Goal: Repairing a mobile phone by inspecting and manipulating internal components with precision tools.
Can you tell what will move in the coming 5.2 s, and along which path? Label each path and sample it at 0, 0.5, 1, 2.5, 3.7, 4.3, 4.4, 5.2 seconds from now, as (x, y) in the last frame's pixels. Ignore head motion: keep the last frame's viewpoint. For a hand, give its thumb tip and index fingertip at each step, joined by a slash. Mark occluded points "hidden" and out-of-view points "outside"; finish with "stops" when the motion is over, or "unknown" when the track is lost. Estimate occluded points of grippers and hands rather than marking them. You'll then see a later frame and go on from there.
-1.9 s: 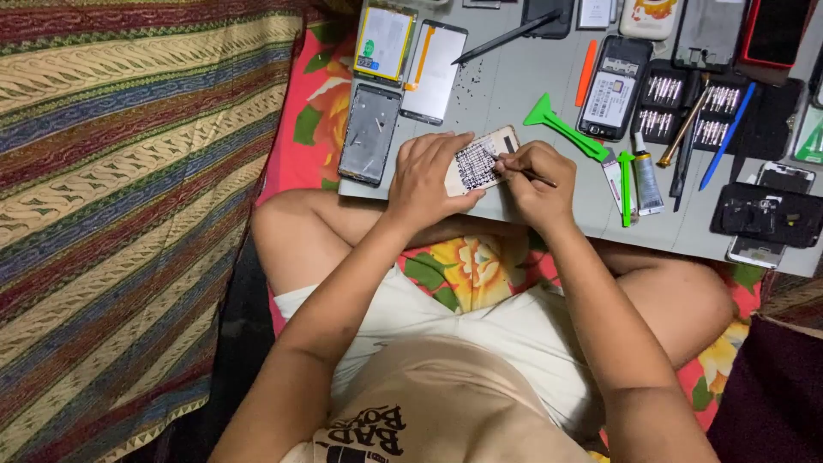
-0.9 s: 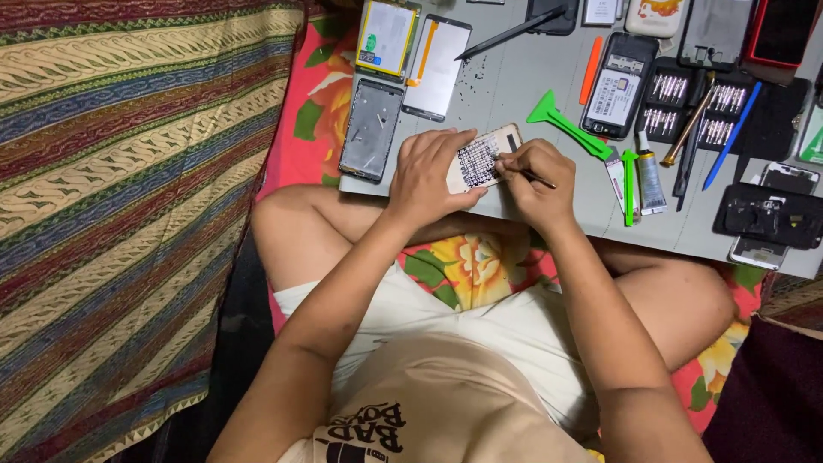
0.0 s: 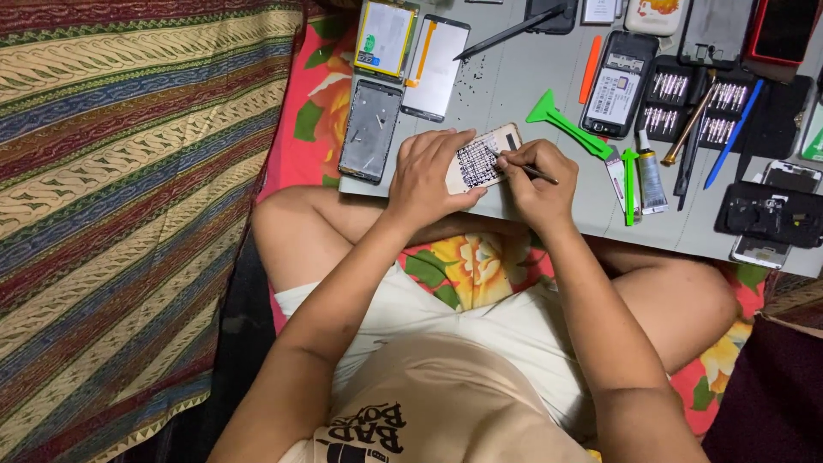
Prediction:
metal tweezers: (526, 168) (530, 170) (540, 166) (524, 170) (553, 152) (576, 158) stops
left hand: (484, 190)/(473, 131) (484, 190)/(473, 133) (485, 189)/(473, 132) (485, 186)/(472, 131) (490, 167)/(492, 142) (480, 101)/(479, 97) (476, 96)/(479, 90) (467, 79)/(472, 63)
right hand: (505, 156)/(516, 166) (507, 159)/(519, 167) (512, 153)/(525, 164) (501, 153)/(509, 165) (518, 154)/(537, 154) (548, 152)/(566, 155) stops

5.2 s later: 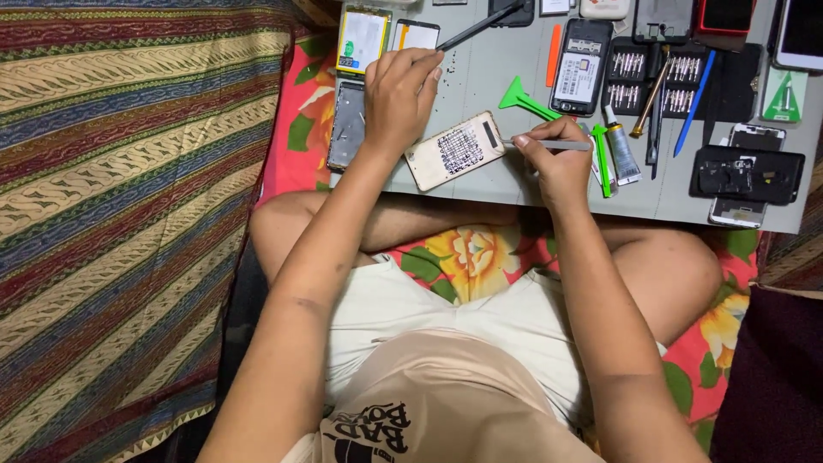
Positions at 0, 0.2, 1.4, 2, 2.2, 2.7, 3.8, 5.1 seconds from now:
metal tweezers: (548, 144) (545, 145) (526, 150) stops
left hand: (437, 72)/(441, 57) (440, 94)/(434, 93) (469, 179)/(467, 132) (470, 181)/(466, 130) stops
right hand: (522, 141)/(539, 142) (520, 143)/(535, 144) (500, 157)/(512, 155) stops

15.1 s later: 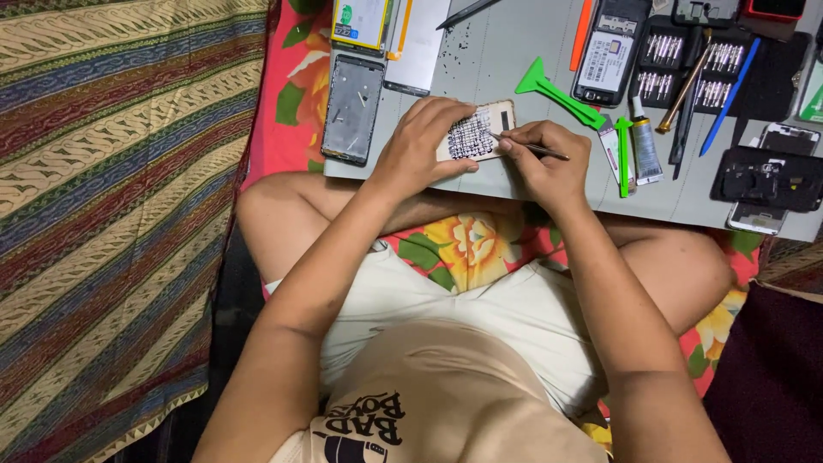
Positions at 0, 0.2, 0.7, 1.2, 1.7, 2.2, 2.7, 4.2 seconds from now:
metal tweezers: (530, 147) (532, 144) (535, 145) (531, 106) (536, 108) (560, 129) (537, 144) (539, 119)
left hand: (480, 165)/(475, 108) (479, 163)/(475, 108) (477, 166)/(475, 109) (480, 170)/(469, 110) (482, 109)/(482, 99) (472, 68)/(478, 60) (460, 75)/(459, 67) (477, 172)/(476, 106)
right hand: (503, 140)/(517, 145) (504, 138)/(519, 142) (504, 136)/(520, 140) (504, 98)/(518, 99) (508, 104)/(520, 109) (532, 129)/(550, 127) (514, 149)/(527, 150) (512, 134)/(524, 129)

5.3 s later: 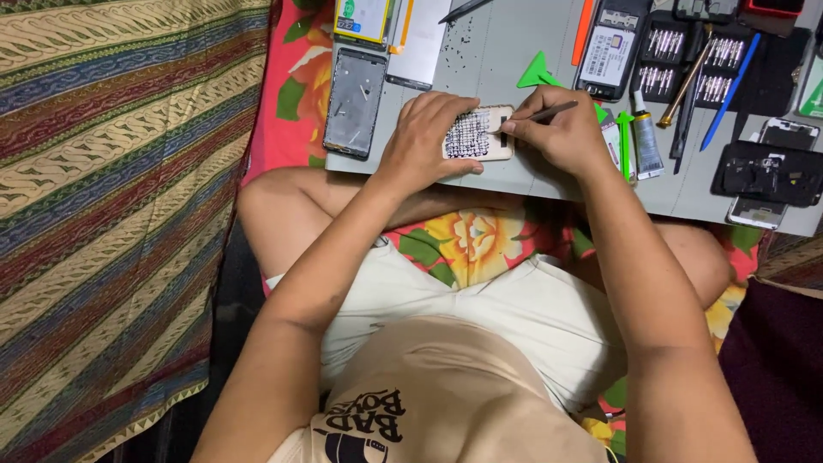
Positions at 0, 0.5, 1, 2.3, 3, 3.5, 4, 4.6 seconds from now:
metal tweezers: (538, 117) (539, 116) (539, 118) (537, 122) (534, 123) (539, 120) (530, 137) (544, 127)
right hand: (508, 128)/(521, 126) (508, 131)/(518, 122) (508, 131)/(517, 124) (504, 133)/(517, 127) (497, 138)/(514, 133) (510, 131)/(525, 126) (499, 142)/(513, 143) (510, 135)/(523, 131)

